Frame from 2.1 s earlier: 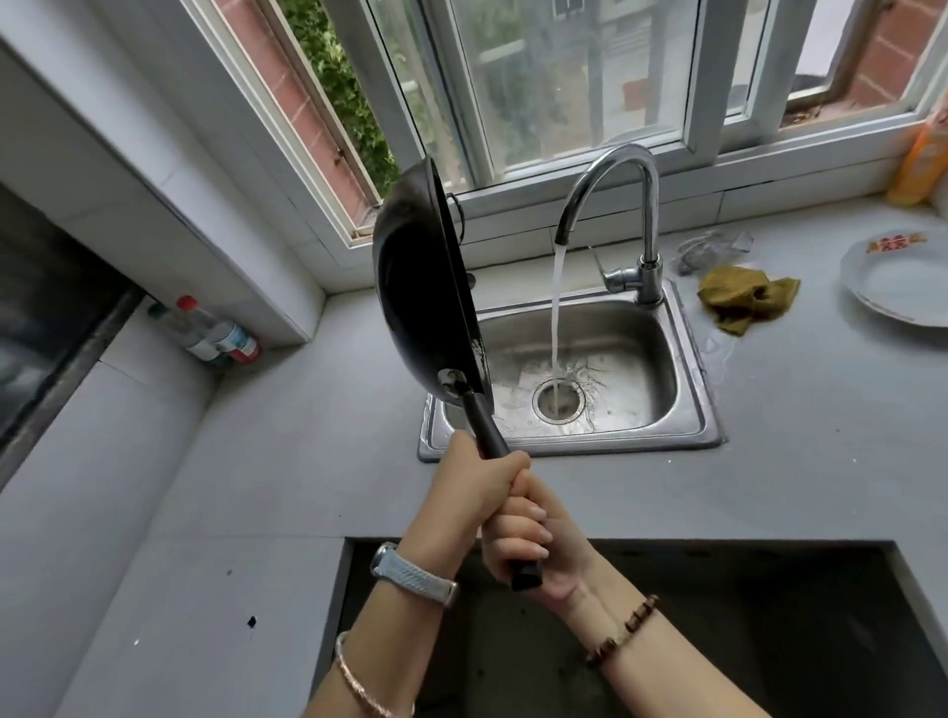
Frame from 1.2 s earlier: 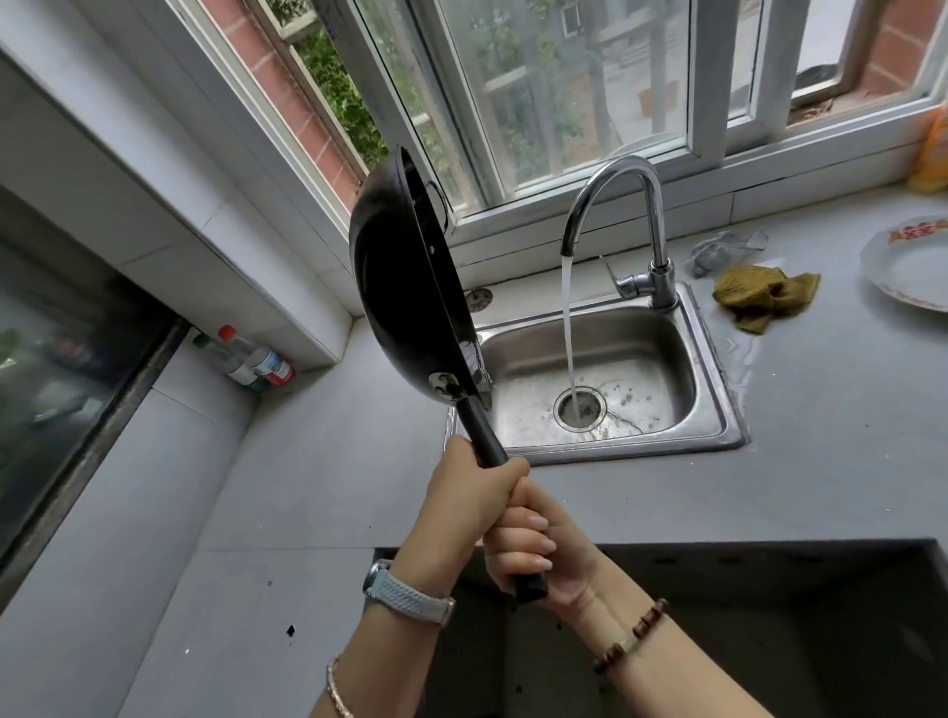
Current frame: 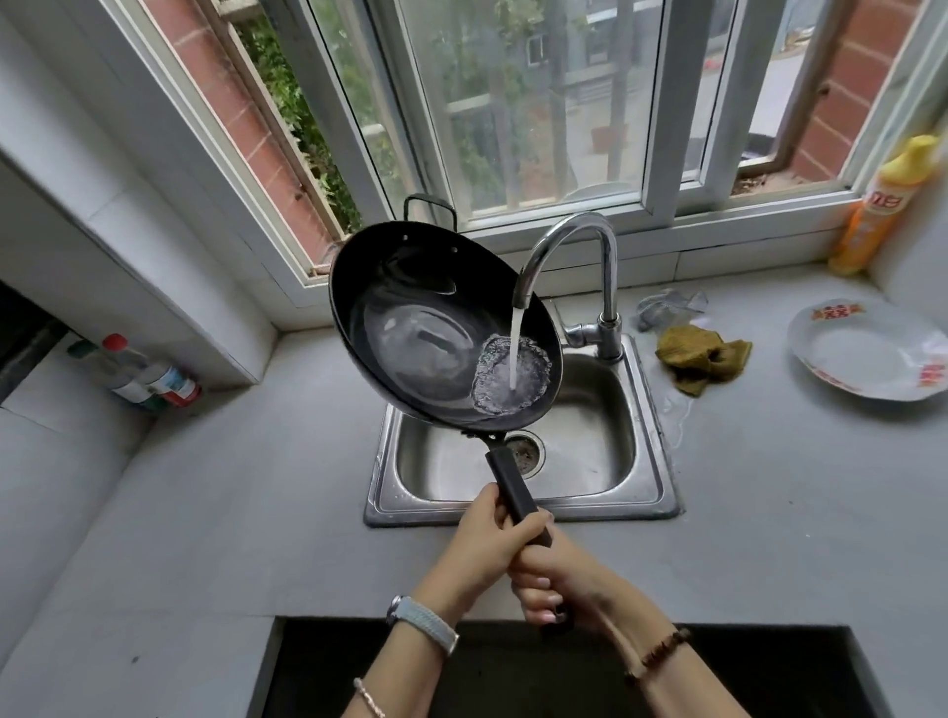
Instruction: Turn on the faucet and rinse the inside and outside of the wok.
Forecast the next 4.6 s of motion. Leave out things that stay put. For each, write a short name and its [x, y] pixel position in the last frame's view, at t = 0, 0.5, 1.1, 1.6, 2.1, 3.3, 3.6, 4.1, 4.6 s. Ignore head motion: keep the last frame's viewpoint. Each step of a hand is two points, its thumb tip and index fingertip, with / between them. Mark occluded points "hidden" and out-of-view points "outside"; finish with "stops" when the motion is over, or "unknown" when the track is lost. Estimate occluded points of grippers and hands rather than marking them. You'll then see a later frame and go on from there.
black wok with long handle: [446, 330] [476, 323] [483, 319] [475, 305] [440, 325] [361, 386] [355, 388] [344, 385] [329, 381]
left hand: [550, 519]/[530, 505] [572, 496]/[566, 480] [580, 494]/[578, 478] [574, 485]/[571, 463] [541, 498]/[532, 482] [442, 599]/[422, 568] [434, 594]/[412, 571] [428, 594]/[404, 576] [411, 595]/[388, 575]
right hand: [517, 569]/[514, 557] [555, 527]/[537, 509] [555, 514]/[543, 494] [544, 502]/[538, 487] [513, 540]/[492, 519] [387, 620]/[407, 666] [377, 675]/[411, 688] [371, 672]/[415, 700] [354, 681]/[404, 708]

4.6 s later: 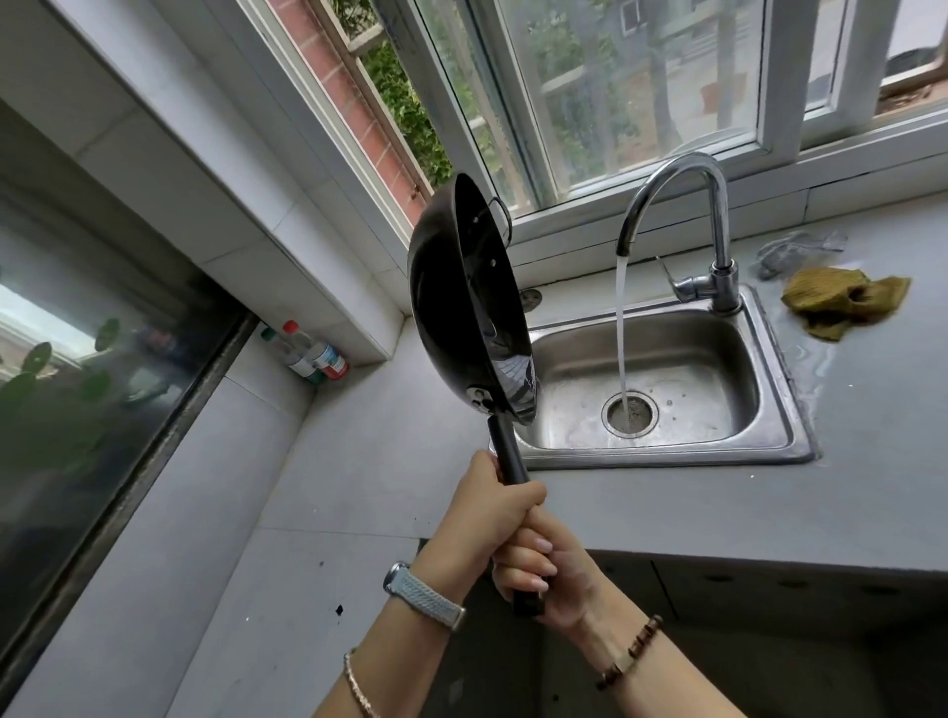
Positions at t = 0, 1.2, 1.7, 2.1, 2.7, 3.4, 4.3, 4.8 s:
black wok with long handle: [468, 306] [472, 280] [457, 279] [441, 297] [437, 326] [523, 386] [622, 403] [622, 398]
left hand: [539, 487]/[519, 471] [534, 470]/[511, 458] [566, 430]/[559, 454] [550, 392]/[523, 419] [496, 406]/[483, 430] [571, 468]/[561, 479] [659, 483]/[653, 487] [667, 476]/[658, 484]

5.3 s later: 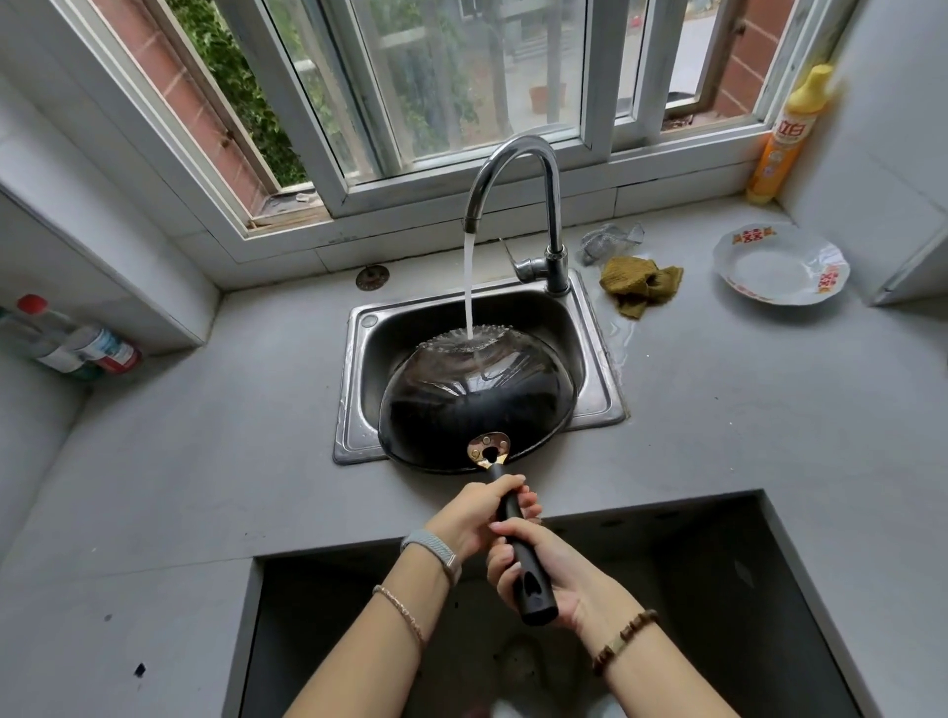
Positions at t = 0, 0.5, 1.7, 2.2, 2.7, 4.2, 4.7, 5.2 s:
black wok with long handle: [477, 400] [473, 403] [473, 401] [471, 403] [472, 403] [452, 370] [427, 332] [410, 303]
left hand: [526, 482]/[523, 492] [536, 510]/[536, 520] [545, 544]/[550, 556] [543, 525]/[548, 539] [546, 540]/[549, 551] [490, 429]/[493, 465] [426, 369]/[448, 387] [404, 344]/[420, 350]
right hand: [485, 530]/[499, 542] [499, 546]/[501, 558] [521, 576]/[523, 588] [515, 563]/[518, 578] [519, 574]/[522, 587] [478, 464]/[468, 475] [405, 375]/[391, 393] [378, 338]/[363, 352]

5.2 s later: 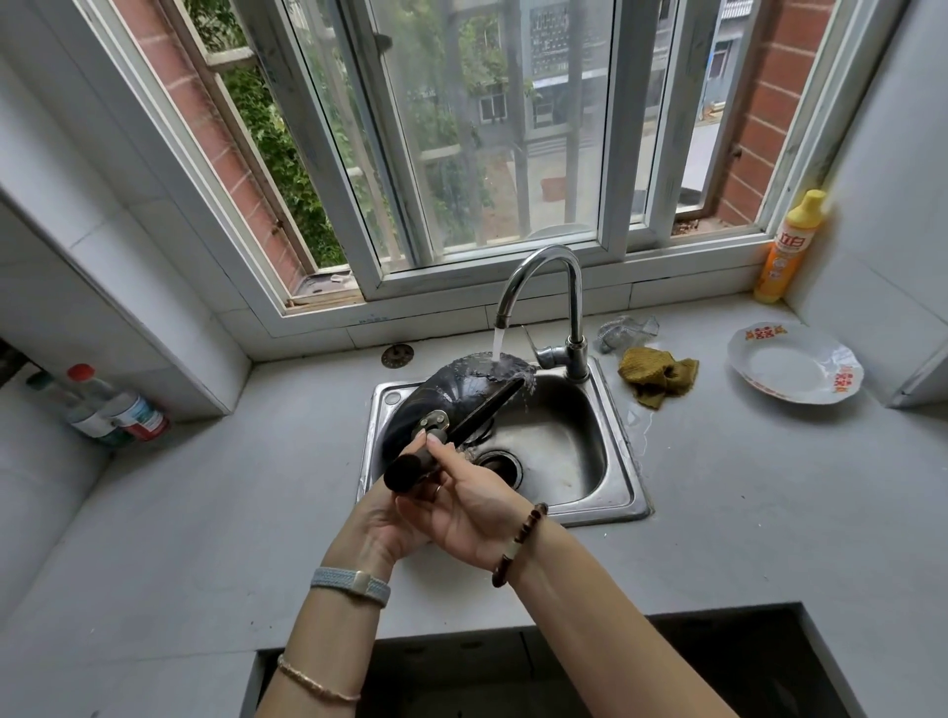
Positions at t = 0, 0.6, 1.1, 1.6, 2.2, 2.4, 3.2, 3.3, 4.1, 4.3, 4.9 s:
black wok with long handle: [449, 403] [465, 396] [480, 380] [487, 371] [491, 354] [493, 360] [482, 440] [484, 445] [510, 426] [523, 409] [539, 380]
left hand: [443, 444]/[454, 446] [467, 420]/[475, 440] [488, 400]/[494, 423] [512, 384]/[508, 404] [483, 375]/[491, 393] [482, 388]/[488, 406] [492, 491]/[479, 528] [493, 502]/[479, 543] [545, 473]/[517, 504] [566, 449]/[545, 477] [598, 420]/[598, 430]
right hand: [419, 436]/[402, 449] [453, 426]/[440, 423] [482, 395]/[459, 405] [502, 378]/[475, 381] [477, 351]/[454, 360] [477, 360]/[458, 370] [465, 515]/[439, 521] [464, 527]/[438, 533] [526, 485]/[516, 498] [553, 464]/[548, 470] unknown

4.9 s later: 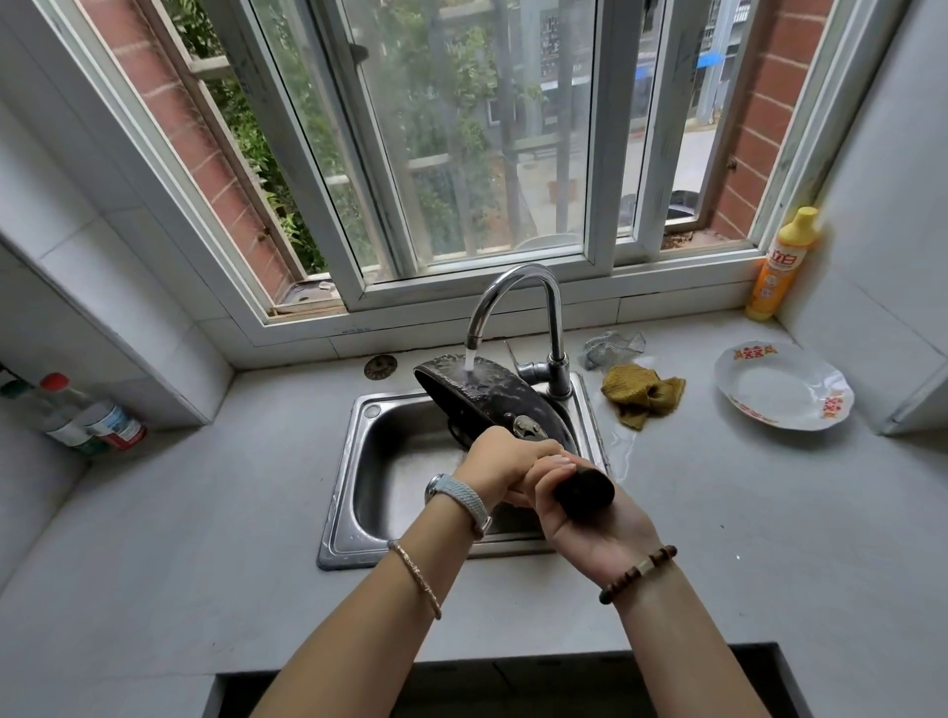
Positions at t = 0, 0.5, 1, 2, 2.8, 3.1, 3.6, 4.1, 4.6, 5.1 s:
black wok with long handle: [499, 409] [502, 403] [489, 429] [490, 421] [473, 454] [449, 491] [443, 515] [448, 521] [453, 514] [453, 511]
left hand: [561, 451]/[556, 464] [566, 446]/[562, 458] [552, 483]/[530, 504] [575, 470]/[560, 489] [554, 515]/[537, 535] [534, 578]/[514, 605] [532, 615]/[516, 647] [530, 639]/[526, 664] [529, 670]/[531, 686] [527, 676]/[530, 687]

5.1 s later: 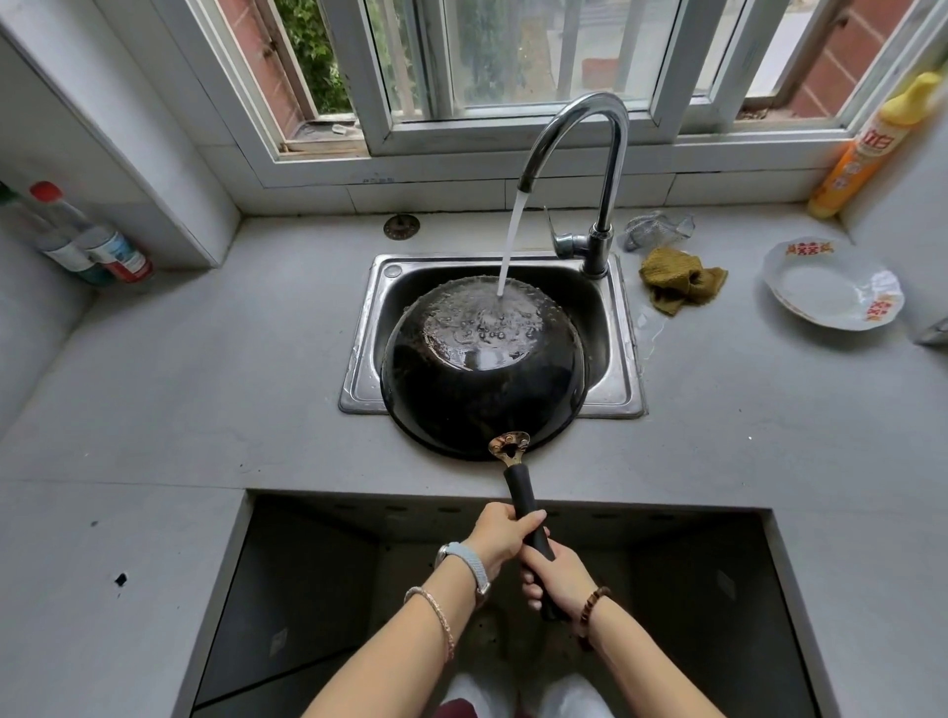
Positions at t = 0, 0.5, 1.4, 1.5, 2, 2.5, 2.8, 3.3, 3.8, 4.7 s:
black wok with long handle: [483, 367] [483, 369] [485, 355] [486, 344] [489, 279] [502, 238] [508, 229] [517, 226] [522, 226] [466, 246]
left hand: [542, 514]/[542, 523] [543, 512]/[543, 524] [550, 445]/[539, 474] [548, 419]/[535, 448] [550, 303]/[532, 329] [576, 268]/[563, 288] [598, 261]/[587, 275] [609, 264]/[600, 276] [611, 270]/[600, 280] [451, 274]/[462, 290]
right hand: [515, 543]/[519, 557] [514, 540]/[518, 553] [528, 477]/[509, 494] [532, 450]/[516, 464] [560, 298]/[516, 332] [592, 249]/[559, 270] [603, 262]/[577, 262] [616, 261]/[592, 258] [615, 263]/[603, 271] [448, 232]/[428, 269]

